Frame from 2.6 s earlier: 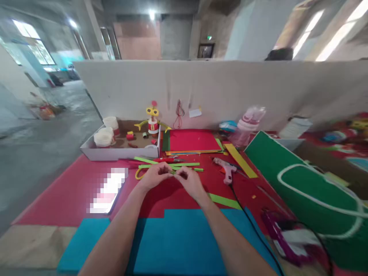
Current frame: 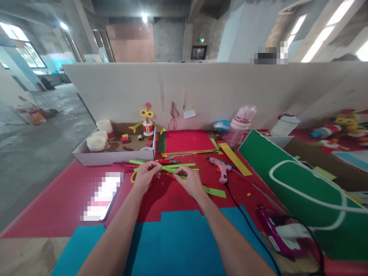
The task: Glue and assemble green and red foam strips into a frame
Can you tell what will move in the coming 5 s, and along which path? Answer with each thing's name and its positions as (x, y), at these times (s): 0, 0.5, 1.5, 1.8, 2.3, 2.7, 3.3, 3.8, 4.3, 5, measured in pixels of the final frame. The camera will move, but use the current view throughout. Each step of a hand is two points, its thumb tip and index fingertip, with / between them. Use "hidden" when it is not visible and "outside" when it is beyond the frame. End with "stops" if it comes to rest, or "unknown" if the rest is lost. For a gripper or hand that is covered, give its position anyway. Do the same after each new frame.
long lime-green foam strip: (207, 190) (208, 186) (210, 195) (210, 195) (211, 195) (210, 196) (206, 191) (208, 194) (207, 194) (182, 175)
left hand: (161, 166)/(161, 168) (162, 166)/(160, 168) (168, 169)/(167, 171) (168, 169)/(167, 171) (174, 171)/(170, 176) (167, 167)/(166, 170) (163, 165)/(162, 169) (167, 167)/(165, 171) (173, 172)/(170, 174) (168, 168)/(165, 173)

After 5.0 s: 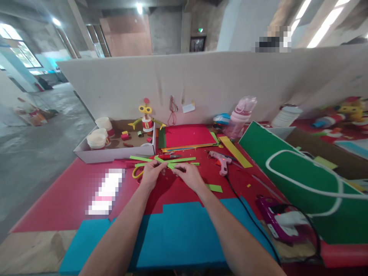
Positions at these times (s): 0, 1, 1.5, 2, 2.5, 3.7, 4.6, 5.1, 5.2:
long lime-green foam strip: (182, 169) (201, 181) (203, 182) (205, 183) (180, 168) (174, 166) (175, 167) stops
left hand: (168, 162)/(165, 168) (168, 162)/(165, 168) (169, 162)/(166, 168) (169, 162)/(165, 169) (166, 161)/(165, 164) (161, 158)/(159, 161) (170, 165)/(169, 167) (173, 169)/(173, 169) (173, 169)/(173, 169)
right hand: (172, 170)/(171, 171) (172, 169)/(173, 165) (174, 167)/(175, 169) (175, 167)/(177, 167) (172, 170)/(174, 165) (175, 167)/(176, 166) (174, 168)/(174, 170) stops

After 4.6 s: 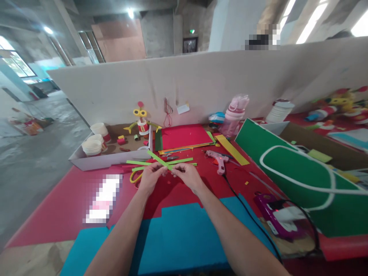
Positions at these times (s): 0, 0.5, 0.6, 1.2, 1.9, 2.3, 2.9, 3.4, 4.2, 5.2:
long lime-green foam strip: (173, 169) (172, 171) (170, 171) (170, 171) (172, 173) (168, 167) (167, 168) (164, 167) (163, 166) (154, 163)
left hand: (167, 167)/(166, 170) (170, 172)/(170, 171) (170, 172)/(170, 171) (169, 170)/(169, 172) (140, 158)/(140, 161) (169, 167)/(168, 171) (166, 167)/(165, 171) (159, 162)/(158, 167) stops
right hand: (171, 170)/(171, 172) (170, 171)/(171, 174) (169, 172)/(171, 174) (170, 172)/(172, 174) (172, 173)/(174, 175) (170, 169)/(172, 171) (169, 171)/(171, 170) (168, 171)/(173, 170) (172, 168)/(177, 172) (171, 169)/(174, 165)

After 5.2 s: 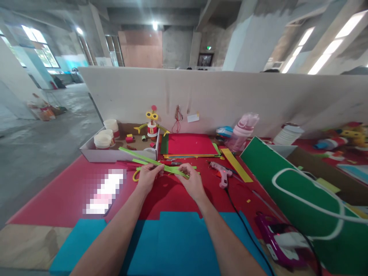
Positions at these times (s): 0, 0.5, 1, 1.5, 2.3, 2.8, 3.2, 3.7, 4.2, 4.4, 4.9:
long lime-green foam strip: (160, 165) (154, 162) (150, 161) (149, 161) (148, 161) (159, 148) (152, 151) (150, 151) (148, 151) (156, 154) (202, 161)
left hand: (163, 165)/(163, 170) (159, 162)/(159, 167) (158, 162)/(158, 165) (158, 162)/(157, 165) (158, 162)/(157, 163) (174, 173)/(174, 171) (173, 173)/(172, 175) (172, 171)/(170, 174) (171, 171)/(169, 173) (172, 172)/(170, 174) (177, 182)/(176, 182)
right hand: (176, 173)/(179, 170) (177, 172)/(178, 170) (181, 169)/(182, 171) (182, 167)/(185, 172) (179, 173)/(178, 168) (177, 172)/(176, 172) (175, 174)/(174, 175) (173, 176)/(176, 172) (173, 176)/(176, 176) (173, 176)/(175, 175) (177, 173)/(177, 173)

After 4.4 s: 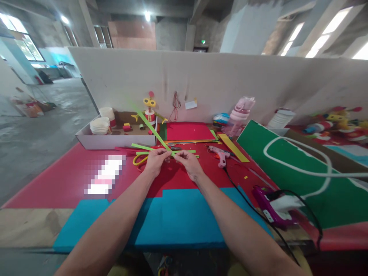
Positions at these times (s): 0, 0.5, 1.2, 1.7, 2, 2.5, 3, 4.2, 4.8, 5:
long lime-green foam strip: (156, 135) (202, 139) (205, 140) (204, 142) (204, 142) (197, 143) (184, 147) (186, 158) (186, 159) (185, 153)
left hand: (173, 152)/(170, 154) (178, 161)/(177, 161) (178, 156)/(176, 160) (178, 156)/(176, 159) (177, 157)/(175, 161) (177, 158)/(174, 162) (178, 158)/(176, 163) (180, 168)/(176, 173) (180, 169)/(176, 174) (179, 164)/(176, 169)
right hand: (174, 155)/(176, 156) (178, 152)/(178, 153) (177, 154)/(176, 152) (179, 152)/(177, 152) (179, 151)/(178, 155) (186, 146)/(187, 151) (174, 154)/(174, 157) (207, 139)/(206, 144) (225, 133)/(216, 137) (210, 134)/(198, 141)

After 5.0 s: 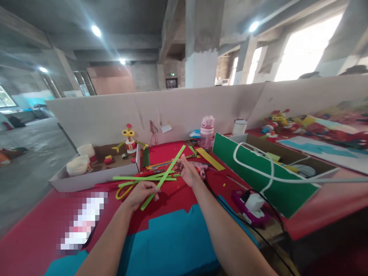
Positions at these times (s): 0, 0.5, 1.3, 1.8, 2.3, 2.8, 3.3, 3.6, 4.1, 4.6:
long lime-green foam strip: (165, 176) (156, 187) (175, 169) (178, 163) (178, 165) (170, 165) (167, 170) stops
left hand: (160, 188)/(159, 194) (160, 184)/(163, 188) (161, 190)/(163, 195) (159, 187)/(160, 192) (156, 186)/(154, 191) (148, 184)/(148, 189) (149, 174)/(154, 181) (125, 176)/(129, 173) (145, 174)/(146, 177) (151, 164)/(154, 165)
right hand: (182, 155)/(175, 162) (155, 177)/(154, 182) (178, 161)/(176, 165) (181, 158)/(178, 160) (182, 157)/(180, 160) (200, 149)/(195, 151) (162, 174)/(158, 180) (161, 179)/(158, 176) (159, 184)/(159, 186) (160, 184)/(159, 187)

